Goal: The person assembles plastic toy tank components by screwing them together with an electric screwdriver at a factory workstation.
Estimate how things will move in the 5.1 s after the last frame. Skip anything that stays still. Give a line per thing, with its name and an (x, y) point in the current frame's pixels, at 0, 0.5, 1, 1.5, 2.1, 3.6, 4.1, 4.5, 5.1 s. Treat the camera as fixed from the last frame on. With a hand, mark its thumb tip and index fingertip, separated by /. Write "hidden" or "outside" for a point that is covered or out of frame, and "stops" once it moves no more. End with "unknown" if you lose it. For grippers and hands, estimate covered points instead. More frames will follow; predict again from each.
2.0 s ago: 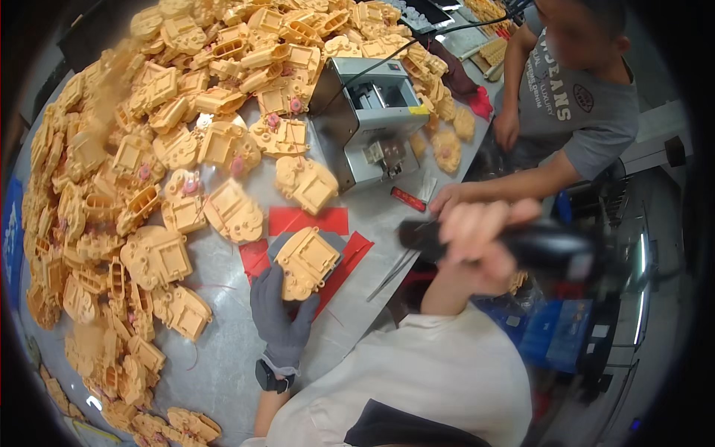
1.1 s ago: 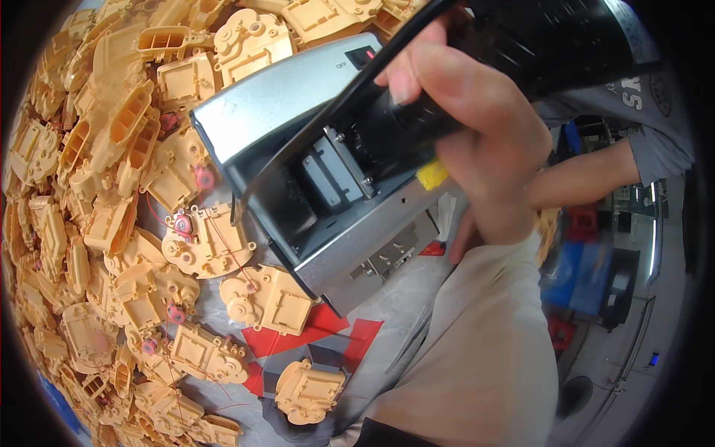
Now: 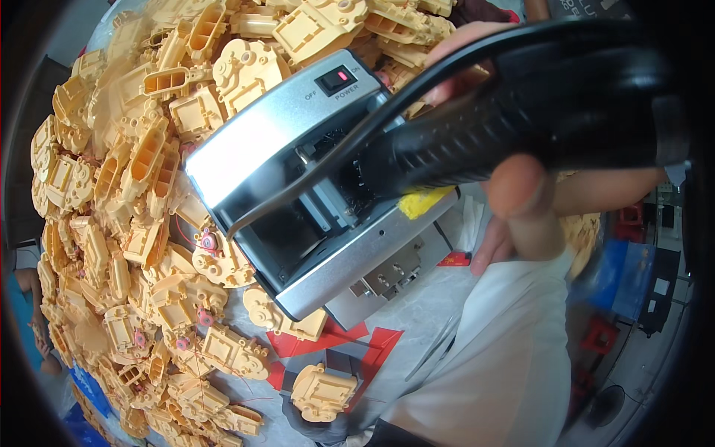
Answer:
black electric screwdriver: (514, 129) (527, 123) (573, 128) outside outside hidden (511, 403) (458, 441) (597, 309)
left hand: (338, 398)/(289, 377) (340, 404)/(290, 386) (345, 406)/(284, 387) (350, 408)/(288, 392) (368, 428)/(332, 429) (337, 406)/(283, 403) (346, 388)/(285, 380) (358, 392)/(292, 383) (352, 392)/(289, 382)

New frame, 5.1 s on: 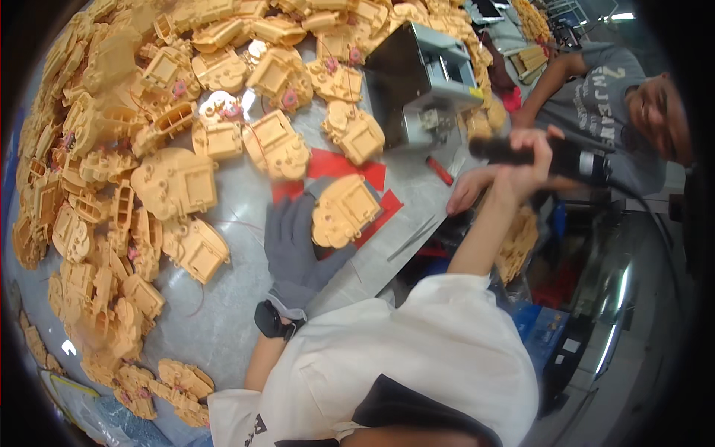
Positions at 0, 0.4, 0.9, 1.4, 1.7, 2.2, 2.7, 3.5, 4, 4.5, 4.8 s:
black electric screwdriver: (542, 156) (515, 119) (510, 119) (526, 185) (516, 119) (497, 260) (450, 208) (400, 181) (431, 173) (546, 238) (521, 216)
tan plastic toy tank housing: (344, 210) (344, 210) (344, 210) (344, 210) (344, 210) (344, 210) (344, 210) (344, 210) (338, 201) outside (202, 416)
left hand: (348, 246)/(310, 198) (343, 238)/(316, 206) (346, 237)/(315, 203) (346, 241)/(315, 195) (347, 242)/(319, 193) (347, 244)/(314, 190) (348, 238)/(306, 202) (353, 238)/(312, 208) (344, 214)/(314, 203) (215, 422)/(202, 418) (169, 379)/(150, 395)
right hand: (539, 137)/(550, 126) (504, 98)/(514, 92) (498, 98)/(507, 95) (526, 167)/(544, 136) (507, 101)/(520, 96) (480, 256)/(521, 201) (422, 200)/(434, 139) (351, 183)/(365, 137) (452, 176)/(429, 151) (595, 265)/(613, 235) (574, 230)/(584, 200)

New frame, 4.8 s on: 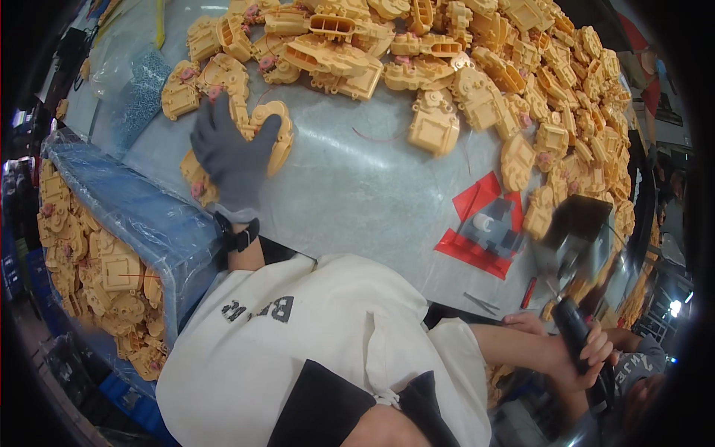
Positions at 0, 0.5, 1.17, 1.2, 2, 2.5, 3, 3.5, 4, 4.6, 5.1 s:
black electric screwdriver: (579, 341) (567, 348) (547, 354) (547, 354) (580, 344) (587, 313) (568, 323) (560, 326) stops
tan plastic toy tank housing: (241, 116) (264, 97) (511, 239) (509, 241) (522, 245) (503, 234) (514, 236) stops
left hand: (270, 118)/(234, 96) (278, 112)/(238, 82) (485, 249)/(528, 226) (479, 252)/(524, 227) (494, 262)/(538, 232) (476, 247)/(499, 206) (484, 260)/(509, 219) (479, 273)/(491, 262) stops
right hand: (595, 371)/(611, 360) (580, 360)/(597, 346) (558, 364)/(576, 354) (557, 363)/(575, 353) (593, 332)/(604, 334) (590, 295)/(601, 298) (565, 315)/(593, 306) (561, 334)/(594, 319) (561, 342)/(597, 326) (563, 341)/(598, 325) (557, 335)/(593, 320)

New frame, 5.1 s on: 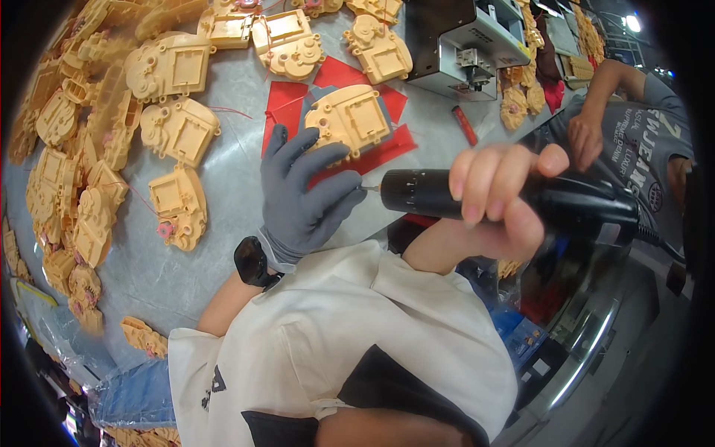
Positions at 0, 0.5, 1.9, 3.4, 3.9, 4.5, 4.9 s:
black electric screwdriver: (511, 200) (530, 170) (523, 182) (506, 153) (497, 137) (561, 88) (565, 144)
left hand: (355, 195)/(356, 177) (343, 173)/(323, 114) (374, 165)/(363, 159) (342, 169)/(320, 113) (352, 170)/(334, 108) (338, 165)/(320, 109) (347, 166)/(323, 108)
right hand: (511, 216)/(561, 154) (526, 162)/(564, 109) (539, 190)/(582, 133) (476, 137)/(520, 98) (451, 121)/(505, 89) (543, 64)/(564, 59) (566, 120)/(582, 105)

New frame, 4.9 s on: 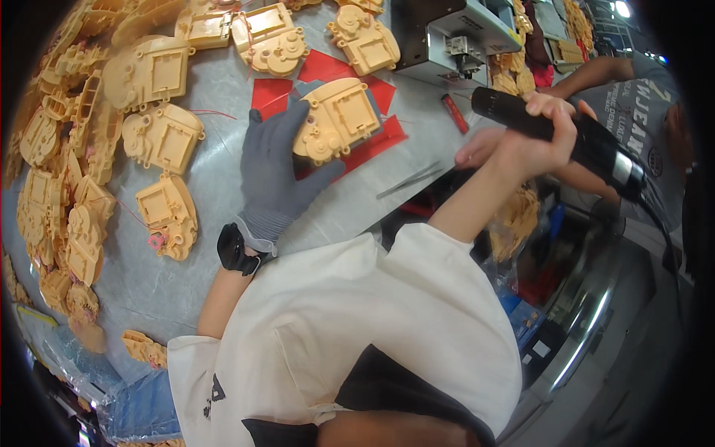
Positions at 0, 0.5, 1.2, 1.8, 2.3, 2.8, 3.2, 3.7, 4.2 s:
black electric screwdriver: (559, 134) (555, 89) (561, 125) (549, 71) (565, 94) (526, 145) (491, 161) (474, 151) (456, 163)
left hand: (336, 164)/(308, 106) (326, 167)/(301, 112) (320, 159)/(287, 112) (315, 157)/(285, 106) (323, 170)/(292, 113) (332, 173)/(313, 142) (338, 173)/(308, 111) (336, 169)/(310, 112) (343, 167)/(314, 108)
right hand: (560, 110)/(575, 94) (545, 57)/(568, 59) (515, 88)/(511, 96) (524, 38)/(558, 44) (535, 57)/(561, 59) (500, 136)/(553, 67) (434, 142)/(489, 70) (394, 133)/(459, 65) (365, 141)/(438, 82)

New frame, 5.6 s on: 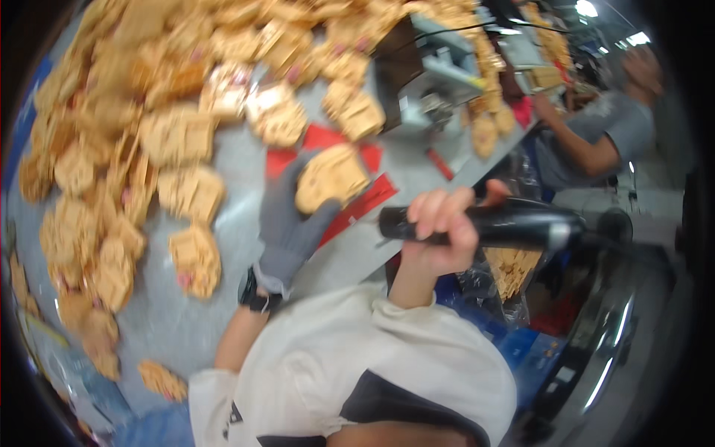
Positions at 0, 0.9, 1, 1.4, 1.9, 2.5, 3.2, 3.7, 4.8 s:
black electric screwdriver: (483, 223) (503, 206) (507, 211) (491, 201) (516, 222) (514, 214) (514, 208) (498, 216) (497, 218)
tan plastic toy tank housing: (195, 260) (195, 260) (215, 244) (178, 267) (337, 192) (337, 182) (349, 175) (342, 180) (342, 180)
left hand: (332, 202)/(304, 158) (208, 250)/(158, 213) (233, 244)/(196, 211) (193, 272)/(150, 254) (332, 221)/(330, 168) (323, 174)/(308, 184) (365, 194)/(341, 135) (364, 250)/(369, 228) (358, 246)/(367, 231)
right hand: (460, 222)/(499, 173) (482, 197)/(500, 161) (485, 202)/(508, 167) (477, 195)/(494, 162) (525, 214)/(546, 184) (520, 207)/(539, 177) (518, 201)/(541, 169) (516, 219)/(534, 166) (512, 215)/(538, 160)

